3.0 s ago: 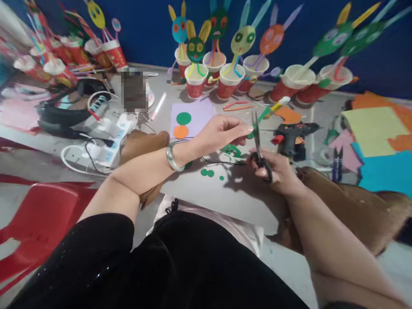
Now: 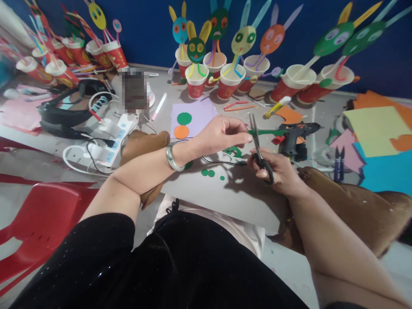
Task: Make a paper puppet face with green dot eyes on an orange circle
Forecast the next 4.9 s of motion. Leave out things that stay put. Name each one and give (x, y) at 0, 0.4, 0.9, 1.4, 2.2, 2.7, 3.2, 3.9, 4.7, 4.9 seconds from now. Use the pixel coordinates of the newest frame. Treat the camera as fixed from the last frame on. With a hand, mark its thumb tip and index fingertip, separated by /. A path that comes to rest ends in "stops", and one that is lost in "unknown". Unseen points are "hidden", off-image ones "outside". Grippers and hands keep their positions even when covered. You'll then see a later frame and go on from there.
green paper strip: (268, 132) (266, 138) (267, 134) (266, 138) (258, 144) (250, 134) hidden hidden hidden hidden
left hand: (263, 142)/(239, 142) (260, 132)/(242, 139) (266, 139)/(241, 137) (255, 138)/(237, 140) (251, 135)/(239, 137) (250, 133)/(241, 134) (264, 135)/(241, 137) (254, 139)/(239, 139) (266, 130)/(240, 138) (264, 140)/(238, 140)

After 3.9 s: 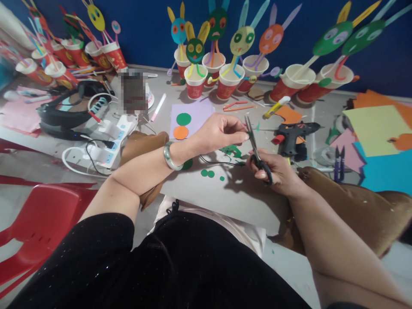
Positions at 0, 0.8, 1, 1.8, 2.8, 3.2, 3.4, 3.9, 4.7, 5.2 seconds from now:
green paper strip: hidden hidden hidden hidden hidden hidden (244, 133) (248, 125) (248, 129) (250, 128)
left hand: (253, 140)/(239, 139) (265, 130)/(240, 138) (264, 141)/(238, 140) (253, 140)/(236, 143) (250, 139)/(237, 143) (247, 140)/(238, 142) (245, 141)/(237, 141) (261, 136)/(243, 136) (256, 141)/(238, 140) (246, 139)/(234, 140)

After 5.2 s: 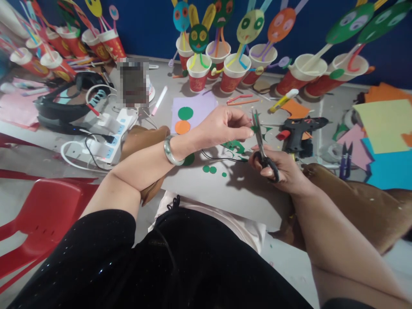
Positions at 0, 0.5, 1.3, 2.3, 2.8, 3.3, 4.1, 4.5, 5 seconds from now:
green paper strip: (256, 122) (263, 114) (262, 115) (270, 112) (267, 113) (268, 114) (274, 120) stops
left hand: (250, 134)/(238, 135) (260, 117)/(246, 130) (270, 137)/(244, 137) (267, 121)/(244, 133) (266, 138)/(243, 138) (258, 137)/(240, 137) (256, 129)/(241, 135) (266, 136)/(243, 135) (267, 139)/(245, 139)

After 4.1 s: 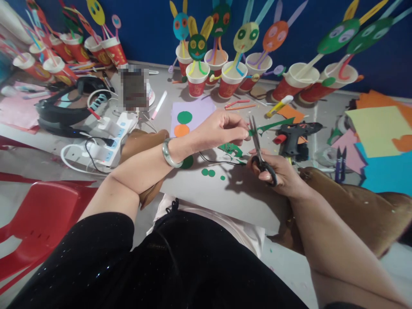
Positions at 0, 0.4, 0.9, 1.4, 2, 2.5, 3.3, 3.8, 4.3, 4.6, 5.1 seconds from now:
black-handled scissors: (259, 155) (260, 156) (260, 156) (259, 157) (258, 157) (258, 158) (257, 158) (258, 158) (257, 157) (263, 155) (280, 136)
green paper strip: (270, 125) (272, 123) (272, 126) (273, 128) (269, 131) (268, 135) (268, 137) (267, 136) (266, 136) hidden hidden
small green paper dot: hidden hidden hidden hidden hidden hidden hidden hidden (248, 134) (249, 134) (248, 122)
left hand: (253, 133)/(239, 139) (263, 141)/(241, 139) (264, 143)/(243, 143) (259, 144)/(240, 142) (251, 141)/(239, 141) (250, 139)/(239, 141) (251, 139)/(240, 140) (250, 138)/(240, 139) (251, 137)/(239, 140) (250, 140)/(240, 141) (250, 123)/(244, 130)
right hand: (262, 180)/(261, 175) (260, 180)/(260, 175) (261, 179)/(259, 174) (261, 181)/(260, 176) (262, 181)/(260, 176) (262, 180)/(261, 176) (259, 179)/(257, 174) (260, 180)/(258, 174) (260, 179)/(259, 175) (255, 168)/(259, 170) (260, 146)/(266, 154)

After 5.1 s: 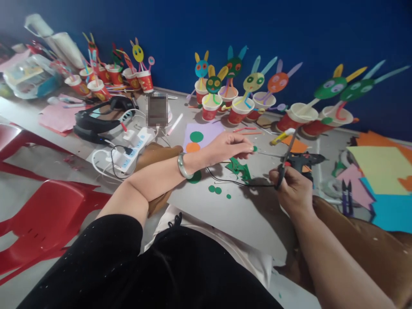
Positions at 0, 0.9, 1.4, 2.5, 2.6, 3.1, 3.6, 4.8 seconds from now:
small green paper dot: (255, 149) hidden hidden (229, 192) stops
left hand: (256, 149)/(251, 154) (225, 191)/(224, 193) (224, 189)/(222, 190) (224, 181)/(223, 184) (223, 182)/(223, 184) (226, 188)/(229, 194) (226, 171)/(230, 171) (232, 182)/(235, 186)
right hand: (266, 171)/(271, 179) (261, 166)/(274, 179) (262, 166)/(271, 179) (263, 166)/(271, 179) (262, 166)/(271, 179) (261, 167)/(271, 179) (261, 166)/(272, 178) (263, 162)/(275, 177)

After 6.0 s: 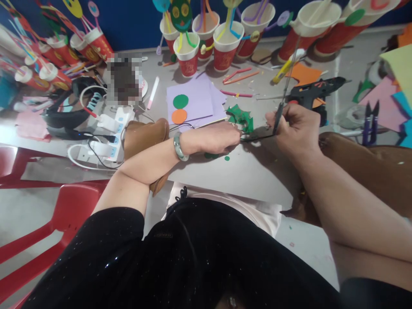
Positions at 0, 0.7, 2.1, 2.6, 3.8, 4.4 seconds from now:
black-handled scissors: (281, 104) (281, 103) (280, 102) (277, 103) (271, 106) (264, 126)
left hand: (227, 146)/(223, 154) (228, 147)/(225, 155) (229, 146)/(224, 154) (214, 152)/(212, 159) (205, 185)/(210, 186) (234, 168)/(230, 170)
right hand: (259, 111)/(275, 124) (260, 110)/(276, 124) (258, 110)/(273, 124) (253, 110)/(271, 123) (248, 114)/(268, 126) (246, 146)/(253, 142)

